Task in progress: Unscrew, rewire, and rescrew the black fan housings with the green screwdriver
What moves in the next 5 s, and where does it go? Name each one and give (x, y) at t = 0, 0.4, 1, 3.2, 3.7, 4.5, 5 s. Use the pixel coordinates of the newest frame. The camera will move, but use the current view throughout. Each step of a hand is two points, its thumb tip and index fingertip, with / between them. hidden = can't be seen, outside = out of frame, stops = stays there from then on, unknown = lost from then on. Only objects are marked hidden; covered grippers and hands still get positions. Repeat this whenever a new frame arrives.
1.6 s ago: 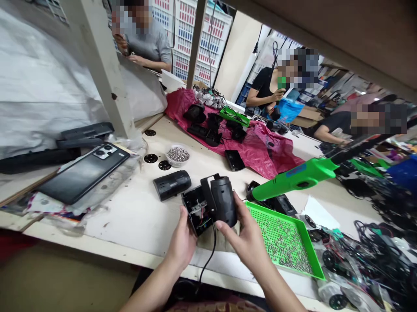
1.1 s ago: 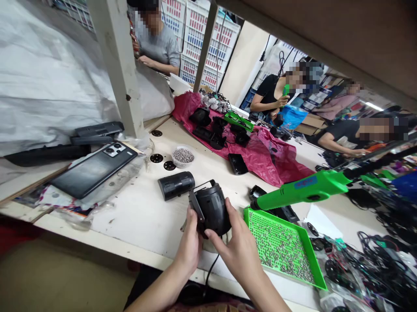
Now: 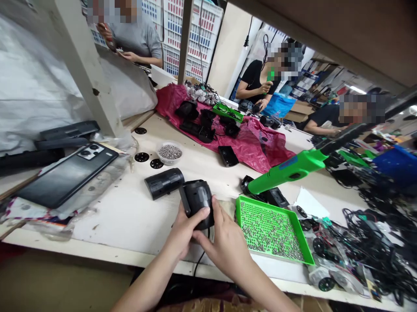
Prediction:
black fan housing with power cord: (196, 208) (193, 204) (192, 204) hidden hidden (199, 222) (201, 222)
black housing cover with metal bracket: (197, 202) (194, 198) (193, 198) hidden hidden (199, 219) (202, 219)
green electric screwdriver: (285, 172) (285, 172) (285, 172) (285, 172) (285, 171) (286, 189) (296, 200)
left hand: (207, 207)/(196, 194) (203, 201)/(193, 191) (193, 199)/(196, 199) unknown
right hand: (198, 231)/(212, 196) (192, 226)/(207, 194) (202, 229)/(212, 207) unknown

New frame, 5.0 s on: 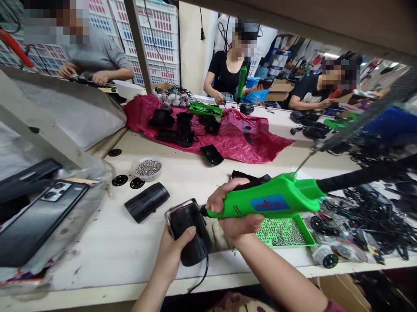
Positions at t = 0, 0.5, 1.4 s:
green electric screwdriver: (261, 199) (299, 250) (303, 236)
left hand: (194, 223)/(182, 210) (197, 226)/(186, 209) (186, 216)/(181, 210)
right hand: (259, 218)/(227, 190) (328, 284)/(242, 210) (326, 270)/(254, 200)

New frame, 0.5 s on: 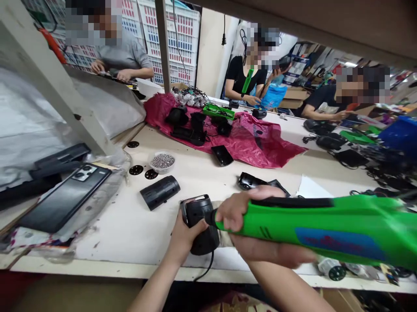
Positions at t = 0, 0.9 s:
left hand: (206, 218)/(196, 202) (197, 207)/(191, 202)

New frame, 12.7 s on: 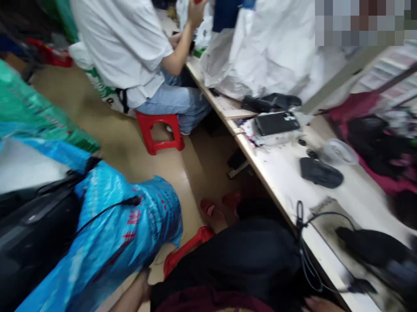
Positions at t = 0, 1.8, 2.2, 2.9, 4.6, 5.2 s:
black fan housing with power cord: (371, 247) (347, 226) hidden hidden (370, 261) (324, 235)

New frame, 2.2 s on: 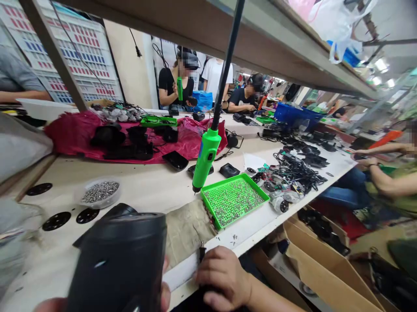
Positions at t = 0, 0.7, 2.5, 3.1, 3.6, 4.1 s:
black fan housing with power cord: hidden hidden (192, 237) (179, 244) (170, 249) (172, 246)
green electric screwdriver: (206, 159) (206, 159) (206, 159) (199, 167) (218, 168) (259, 173)
right hand: (203, 302)/(191, 284) (240, 235)/(233, 222) (208, 203)/(190, 187) (219, 156)/(191, 158) (203, 180)/(200, 165) (227, 183)/(214, 168)

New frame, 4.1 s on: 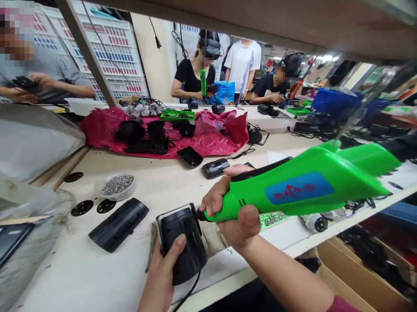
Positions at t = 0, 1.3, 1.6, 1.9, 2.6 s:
green electric screwdriver: (293, 186) (313, 231) (225, 206) (220, 190) (283, 222)
left hand: (182, 229)/(174, 221) (190, 233)/(180, 221) (186, 231)/(177, 219) (187, 231)/(179, 219) (182, 228)/(175, 220)
right hand: (243, 205)/(226, 176) (272, 266)/(228, 197) (175, 242)/(172, 203) (194, 227)/(182, 190) (264, 242)/(239, 205)

